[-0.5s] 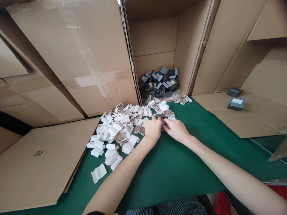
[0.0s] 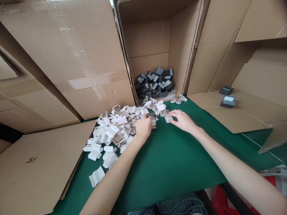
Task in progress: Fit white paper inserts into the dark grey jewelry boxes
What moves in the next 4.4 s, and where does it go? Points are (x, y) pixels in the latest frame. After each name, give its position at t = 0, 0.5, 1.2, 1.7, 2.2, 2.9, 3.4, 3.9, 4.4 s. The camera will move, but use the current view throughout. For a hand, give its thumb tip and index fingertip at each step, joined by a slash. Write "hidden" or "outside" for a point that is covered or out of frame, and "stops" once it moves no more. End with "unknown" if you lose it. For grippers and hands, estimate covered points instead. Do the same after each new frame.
dark grey hinged jewelry box: (152, 121) (153, 122) (153, 122) (153, 123) (154, 125) (154, 128) (154, 128) hidden hidden
white folded paper insert: (165, 113) (169, 115) (174, 116) (175, 116) (171, 117) (164, 116) (164, 118) (160, 116) (161, 114)
left hand: (150, 122)/(149, 121) (150, 121)/(150, 121) (147, 114)/(153, 111) (148, 113)/(154, 112) (168, 127)/(168, 109) (161, 123)/(160, 112) (161, 124)/(161, 114) (165, 124)/(162, 108) (165, 120)/(159, 117)
right hand: (170, 119)/(168, 118) (169, 117)/(168, 115) (171, 118)/(170, 116) (170, 120)/(169, 114) (168, 122)/(165, 114) (167, 122)/(166, 111) (167, 123)/(166, 114) (164, 126)/(165, 110) (164, 123)/(162, 111)

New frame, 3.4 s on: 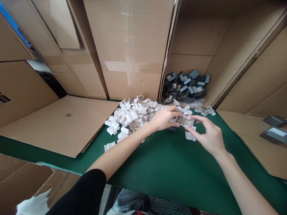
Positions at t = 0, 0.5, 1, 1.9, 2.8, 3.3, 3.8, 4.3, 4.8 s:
dark grey hinged jewelry box: (172, 127) hidden hidden (173, 120) (174, 125) (175, 125) (176, 124) (175, 125) (173, 123)
white folded paper insert: (183, 121) (183, 118) (186, 116) (189, 123) (175, 127) (176, 130) (182, 126) (177, 127) (177, 127)
left hand: (180, 126)/(184, 116) (186, 127)/(188, 110) (190, 123)/(181, 118) (173, 128)/(177, 111) (172, 134)/(174, 123) (169, 135)/(175, 125) (173, 137)/(174, 122) (170, 131)/(171, 129) (172, 132)/(172, 130)
right hand: (188, 127)/(191, 118) (185, 129)/(192, 113) (186, 126)/(189, 113) (185, 128)/(187, 119) (177, 133)/(173, 127) (177, 135)/(174, 126) (184, 130)/(181, 125) (180, 130)/(176, 126) (178, 133)/(175, 125)

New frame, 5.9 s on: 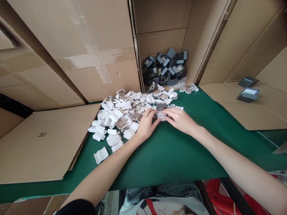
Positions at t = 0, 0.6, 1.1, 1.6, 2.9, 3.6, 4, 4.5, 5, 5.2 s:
white folded paper insert: (161, 116) (161, 115) (161, 115) (160, 114) (157, 112) stops
left hand: (160, 119)/(160, 114) (159, 118)/(160, 112) (158, 119)/(158, 112) (156, 118)/(155, 112) (156, 118)/(154, 116) (157, 117)/(156, 118) (158, 116)/(156, 116) (158, 119)/(156, 119) (153, 114)/(155, 112) (154, 114)/(155, 112)
right hand: (165, 117)/(161, 113) (165, 117)/(164, 115) (164, 118)/(166, 112) (162, 118)/(164, 114) (165, 122)/(159, 118) (164, 117)/(161, 118) (163, 116)/(160, 114) (164, 116)/(161, 118) (163, 114)/(159, 112) (161, 113)/(160, 114)

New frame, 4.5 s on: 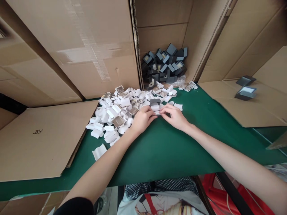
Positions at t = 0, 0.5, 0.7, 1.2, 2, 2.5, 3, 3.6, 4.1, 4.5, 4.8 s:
dark grey hinged jewelry box: (155, 107) (155, 107) (156, 109) (156, 110) (155, 112) (155, 112) (155, 114) stops
white folded paper insert: (155, 110) (156, 110) (156, 111) (156, 114) (155, 117) (155, 117) (155, 119) stops
left hand: (156, 116)/(155, 116) (152, 111)/(154, 109) (152, 111)/(154, 109) (155, 113)/(155, 111) (153, 112)/(154, 114) (154, 111)/(155, 114) (154, 117)/(154, 115) (154, 116)/(153, 117) (157, 124)/(153, 116) (157, 126)/(157, 118) (164, 135)/(158, 120)
right hand: (163, 114)/(160, 115) (161, 112)/(158, 109) (160, 111)/(159, 112) (160, 112)/(158, 111) (158, 113)/(158, 114) (157, 113)/(158, 115) (157, 118)/(160, 117) (157, 119)/(159, 118) (161, 121)/(157, 116) (165, 123)/(157, 115) (165, 128)/(158, 117)

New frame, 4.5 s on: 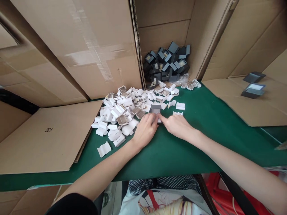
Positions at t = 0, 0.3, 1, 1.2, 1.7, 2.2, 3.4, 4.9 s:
dark grey hinged jewelry box: (156, 113) (155, 113) (154, 114) (155, 115) (161, 115) (165, 121) (159, 126) (159, 130)
white folded paper insert: (158, 118) (157, 119) (155, 117) (157, 118) (161, 118) (166, 125) (159, 127) (159, 129)
white paper lid insert: hidden hidden hidden hidden hidden hidden (163, 105) (157, 117)
left hand: (158, 125)/(159, 117) (166, 133)/(160, 119) (158, 126)/(159, 120) (155, 124)/(159, 119) (159, 130)/(166, 125) (159, 129)/(166, 126) (155, 119)/(157, 127) (152, 116)/(150, 115)
right hand: (167, 121)/(159, 114) (167, 127)/(160, 115) (170, 108)/(166, 108) (179, 101)/(175, 101) (167, 110)/(160, 107) (164, 109)/(158, 107) (164, 106)/(165, 103) (156, 121)/(155, 115)

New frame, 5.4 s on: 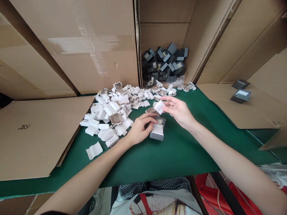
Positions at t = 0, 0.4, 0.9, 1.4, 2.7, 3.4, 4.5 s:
dark grey hinged jewelry box: (158, 129) (157, 123) (156, 123) (156, 120) (154, 122) (155, 118) (150, 115)
white folded paper insert: (157, 129) (156, 124) (156, 124) (156, 123) (156, 125) (156, 124) (151, 121)
white paper lid insert: (159, 107) (159, 109) (155, 117) (153, 117) (153, 117) (154, 116) (149, 115)
left hand: (152, 123)/(158, 125) (150, 120)/(152, 120) (151, 120)/(149, 118) (151, 120)/(148, 116) (155, 122)/(152, 110) (155, 121)/(152, 108) (150, 117)/(147, 108)
right hand: (161, 108)/(160, 99) (160, 108)/(159, 103) (157, 116)/(158, 116) (157, 115)/(158, 117) (156, 116)/(153, 112) (157, 114)/(158, 109) (156, 116)/(151, 114)

